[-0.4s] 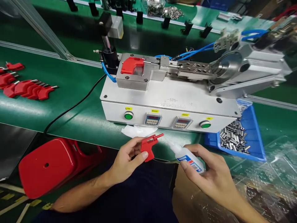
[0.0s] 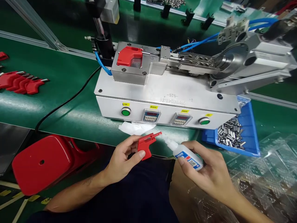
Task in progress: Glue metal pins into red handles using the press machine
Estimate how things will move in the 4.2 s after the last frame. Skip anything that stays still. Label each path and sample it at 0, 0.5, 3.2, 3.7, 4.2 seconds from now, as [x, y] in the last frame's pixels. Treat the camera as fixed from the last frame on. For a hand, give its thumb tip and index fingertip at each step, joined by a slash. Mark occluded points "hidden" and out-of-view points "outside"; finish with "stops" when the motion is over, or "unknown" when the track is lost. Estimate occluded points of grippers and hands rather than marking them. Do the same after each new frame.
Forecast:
white glue bottle: [186, 156] [187, 156] [172, 146] stops
right hand: [181, 152]/[180, 154] [182, 152]/[180, 153] [236, 139]/[234, 137] [238, 123]/[228, 119] outside/[290, 103]

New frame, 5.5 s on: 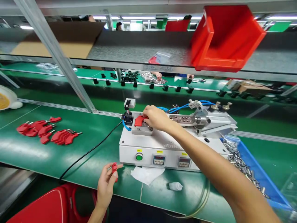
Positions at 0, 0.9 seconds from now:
red plastic handle: [115, 169] [145, 120]
red plastic handle: [140, 120] [175, 142]
left hand: [115, 169]/[113, 165] [146, 121]/[144, 121]
right hand: [147, 118]/[145, 119] [182, 140]/[178, 140]

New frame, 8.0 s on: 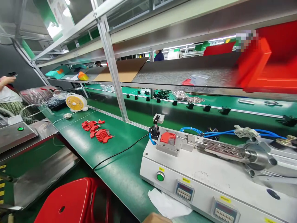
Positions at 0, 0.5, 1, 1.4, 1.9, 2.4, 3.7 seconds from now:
red plastic handle: hidden hidden [144, 209] outside outside outside outside

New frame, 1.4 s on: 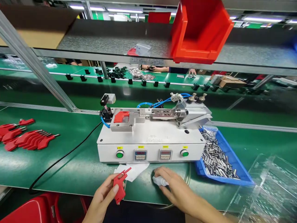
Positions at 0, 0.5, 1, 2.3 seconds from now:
red plastic handle: [120, 186] [132, 185] stops
white glue bottle: [161, 181] [166, 179] [172, 180] [166, 181]
left hand: [118, 182]/[122, 175] [130, 185]/[133, 175] [131, 186]/[134, 172] [133, 188]/[135, 171]
right hand: [164, 183]/[155, 178] [164, 184]/[160, 179] [165, 175]/[167, 181] [159, 179]/[164, 186]

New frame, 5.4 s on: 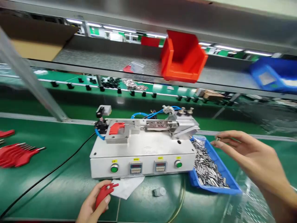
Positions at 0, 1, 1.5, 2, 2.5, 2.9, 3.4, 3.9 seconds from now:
red plastic handle: [116, 128] [116, 118] [129, 129] [145, 141] [148, 144] stops
red plastic handle: [103, 194] [94, 182] [95, 166] [98, 147] [120, 123] [118, 122] [115, 125] [115, 125]
left hand: [110, 190]/[109, 181] [97, 192]/[100, 176] unknown
right hand: [213, 140]/[215, 135] [117, 119]/[118, 117] unknown

